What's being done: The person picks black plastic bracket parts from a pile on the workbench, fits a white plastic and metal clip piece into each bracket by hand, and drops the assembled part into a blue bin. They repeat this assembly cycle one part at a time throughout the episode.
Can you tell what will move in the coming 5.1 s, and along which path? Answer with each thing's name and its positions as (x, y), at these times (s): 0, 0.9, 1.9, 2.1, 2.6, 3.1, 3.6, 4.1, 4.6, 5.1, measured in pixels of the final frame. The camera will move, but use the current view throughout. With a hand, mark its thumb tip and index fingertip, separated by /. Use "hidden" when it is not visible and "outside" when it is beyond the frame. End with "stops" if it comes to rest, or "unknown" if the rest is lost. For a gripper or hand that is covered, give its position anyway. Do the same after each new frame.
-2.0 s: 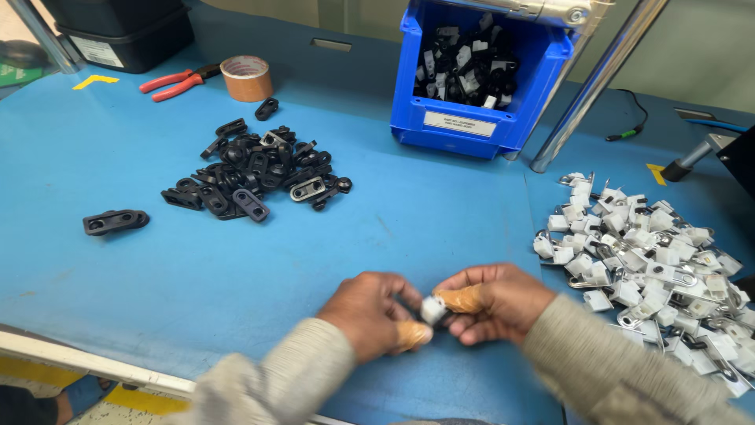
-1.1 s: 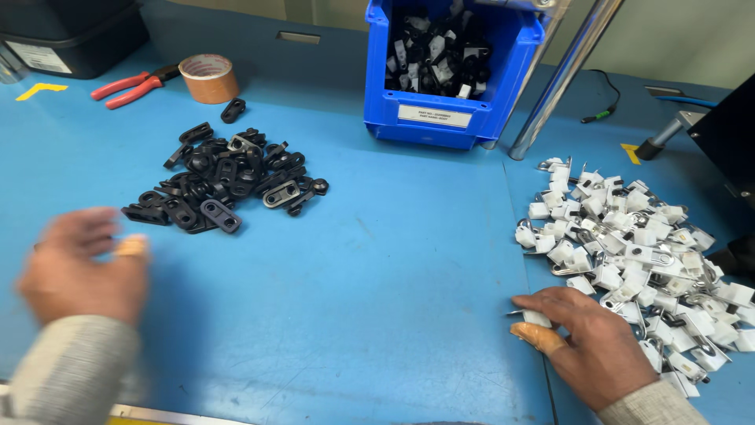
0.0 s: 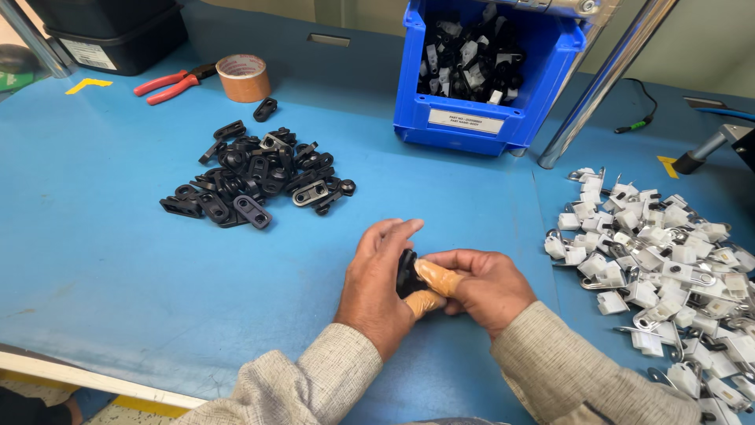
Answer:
black plastic bracket: (406, 276) (351, 274) (374, 274) (374, 276) (377, 282) (409, 303) (450, 299) (446, 306) (444, 300) (445, 294)
black plastic bracket: (408, 264) (414, 238) stops
white plastic and metal clip: (510, 316) (492, 309) (477, 310) (460, 304) (430, 288) (477, 277) (474, 269) (449, 288) (442, 291) (446, 281)
left hand: (439, 302)/(418, 220) (358, 278)/(355, 260) (369, 271)/(354, 258) (370, 276)/(363, 263) (375, 273)/(373, 259) (407, 293)/(396, 283) (438, 288)/(421, 284) (429, 300)/(422, 307) (429, 280)/(428, 295) (452, 301)/(427, 315)
right hand: (431, 273)/(422, 267) (473, 234)/(477, 207) (488, 305)/(501, 290) (458, 316)/(472, 293) (423, 302)/(423, 270) (470, 288)/(481, 263) (469, 287)/(476, 262) (463, 310)/(459, 273) (461, 303)/(445, 272) (450, 291)/(443, 270)

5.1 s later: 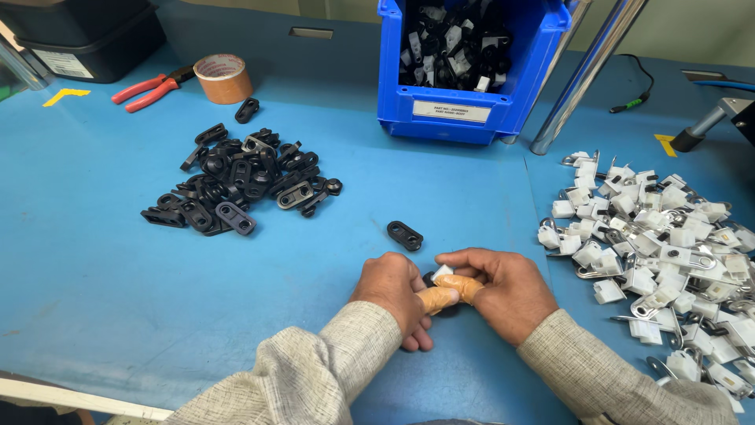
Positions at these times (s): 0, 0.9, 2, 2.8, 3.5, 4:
black plastic bracket: (436, 292) (434, 286) (428, 293) (423, 289) (421, 294) (439, 269)
white plastic and metal clip: (442, 274) (442, 268) (429, 290) (423, 290) (428, 292) (439, 270)
left hand: (448, 295)/(424, 310) (436, 287)/(430, 265) (437, 309)/(430, 279) (431, 302)/(422, 280) (440, 311)/(422, 292) (433, 275)/(430, 280)
right hand: (448, 285)/(440, 263) (452, 279)/(445, 252) (459, 300)/(443, 292) (460, 316)/(442, 294) (449, 289)/(444, 301) (464, 270)/(449, 279)

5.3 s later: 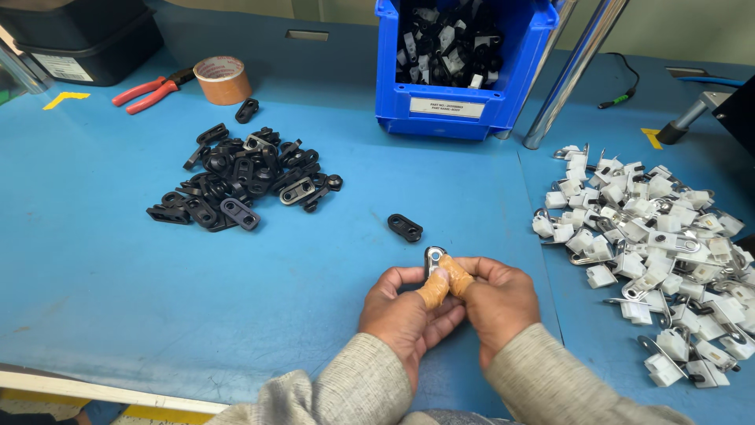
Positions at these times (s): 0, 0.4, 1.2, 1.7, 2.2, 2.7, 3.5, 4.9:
black plastic bracket: (433, 262) (427, 262) (434, 288) (433, 279) (442, 274) (437, 301) hidden hidden
black plastic bracket: (405, 227) (405, 227) (405, 227) (405, 227) (405, 227) (405, 227) (413, 266) (406, 281)
white plastic and metal clip: (434, 261) (428, 261) (438, 294) (433, 279) (444, 274) (437, 295) hidden hidden
white plastic and metal clip: (543, 226) (543, 226) (543, 226) (543, 226) (543, 226) (543, 226) (543, 226) (501, 239)
left hand: (439, 274)/(433, 273) (431, 271)/(429, 275) (449, 300)/(434, 297) (429, 280)/(425, 285) (446, 282)/(430, 275) (438, 317)/(427, 295) (397, 250)/(391, 224) (409, 279)/(403, 268)
right hand: (447, 269)/(443, 270) (462, 268)/(447, 269) (449, 266)/(449, 278) (452, 305)/(440, 261) (460, 285)/(450, 256) (459, 284)/(445, 280) (432, 277)/(421, 232) (497, 250)/(504, 235)

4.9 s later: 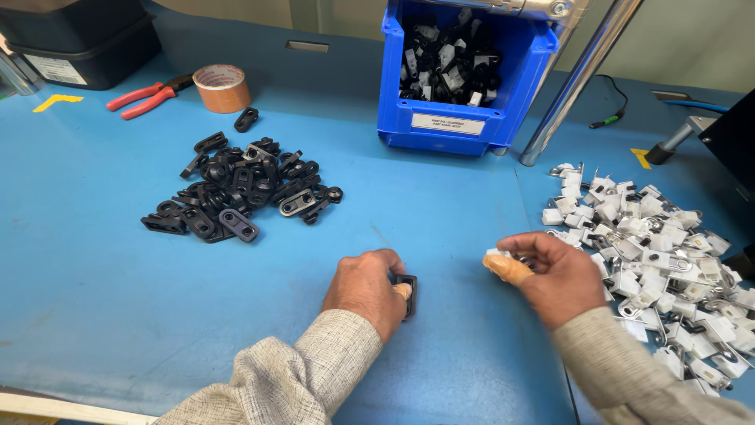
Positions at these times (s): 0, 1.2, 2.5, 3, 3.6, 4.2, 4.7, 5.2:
black plastic bracket: (405, 295) (445, 311) (433, 297) (447, 309) (440, 309) (435, 301) stops
white plastic and metal clip: (498, 254) (460, 289) (445, 294) (445, 284) (447, 282) (442, 284) stops
left hand: (405, 292)/(400, 281) (435, 297)/(420, 301) (431, 291)/(426, 303) (447, 306)/(425, 317) (433, 286)/(426, 302) (443, 304)/(416, 300) (443, 304)/(423, 315) (441, 310)/(428, 288)
right hand: (493, 264)/(499, 249) (458, 297)/(462, 272) (445, 306)/(445, 279) (450, 294)/(442, 276) (461, 296)/(445, 265) (452, 302)/(439, 270) (442, 296)/(434, 274) (439, 292)/(437, 275)

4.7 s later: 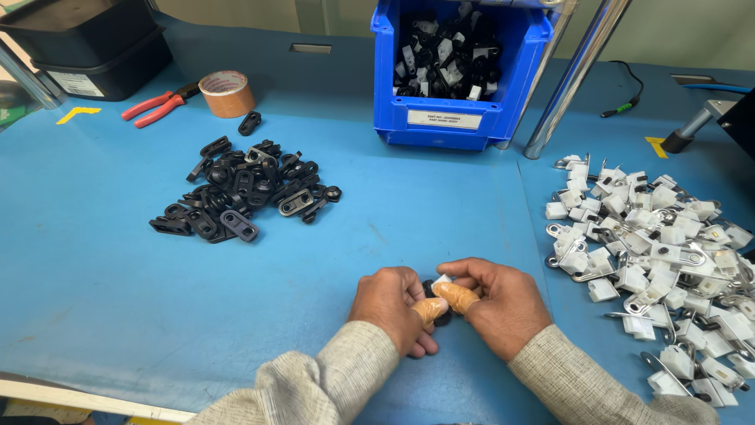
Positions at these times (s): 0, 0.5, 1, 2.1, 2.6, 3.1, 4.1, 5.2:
black plastic bracket: (435, 302) (438, 299) (430, 286) (435, 289) (437, 291) (433, 288) (442, 294) (442, 269)
white plastic and metal clip: (442, 282) (444, 283) (430, 280) (434, 289) (433, 292) (431, 290) (443, 296) (446, 266)
left hand: (447, 302)/(426, 313) (444, 308)/(432, 285) (447, 302)/(429, 272) (444, 308)/(441, 277) (441, 302)/(435, 279) (435, 300)/(426, 279) (447, 302)/(442, 288) (450, 276)/(448, 281)
right hand: (447, 293)/(440, 271) (443, 290)/(442, 272) (448, 275)/(447, 280) (459, 303)/(452, 296) (475, 312)/(453, 289) (465, 283)/(449, 293) (466, 279)/(459, 289) (463, 273)/(455, 272)

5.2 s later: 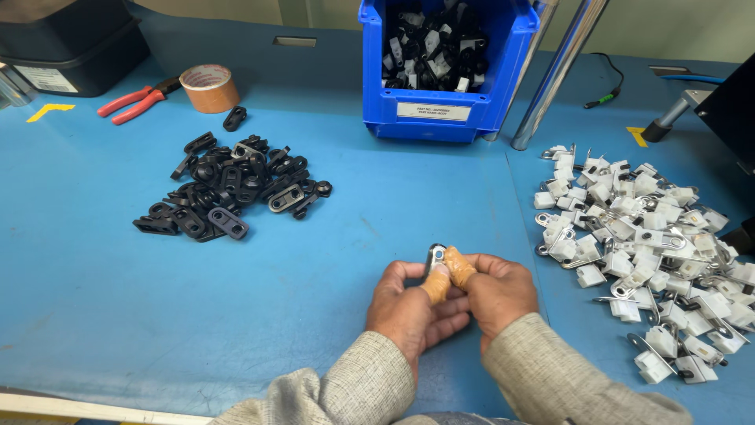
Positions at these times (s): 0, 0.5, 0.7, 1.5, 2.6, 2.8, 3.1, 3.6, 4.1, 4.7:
black plastic bracket: (434, 261) (437, 275) (434, 279) (424, 265) (444, 175) hidden hidden hidden hidden hidden
white plastic and metal clip: (438, 259) (441, 276) (439, 284) (423, 265) (444, 170) hidden hidden hidden hidden hidden
white plastic and metal clip: (651, 366) (651, 366) (651, 366) (651, 366) (651, 366) (651, 366) (651, 366) (651, 366) (643, 370) (634, 375)
left hand: (443, 267)/(440, 273) (437, 282)/(434, 282) (444, 287)/(436, 285) (421, 267)/(423, 277) (404, 293)/(389, 270) (347, 270)/(340, 261) (306, 223)/(294, 199) (286, 213)/(280, 192) (278, 215)/(270, 185) (277, 223)/(267, 182)
right hand: (455, 265)/(446, 264) (455, 264)/(448, 263) (449, 260)/(445, 262) (441, 318)/(430, 282) (467, 166)/(454, 152) (474, 133)/(474, 118) (459, 298)/(451, 284) (630, 340)/(650, 314) (639, 384)/(636, 357) (622, 395)/(633, 360)

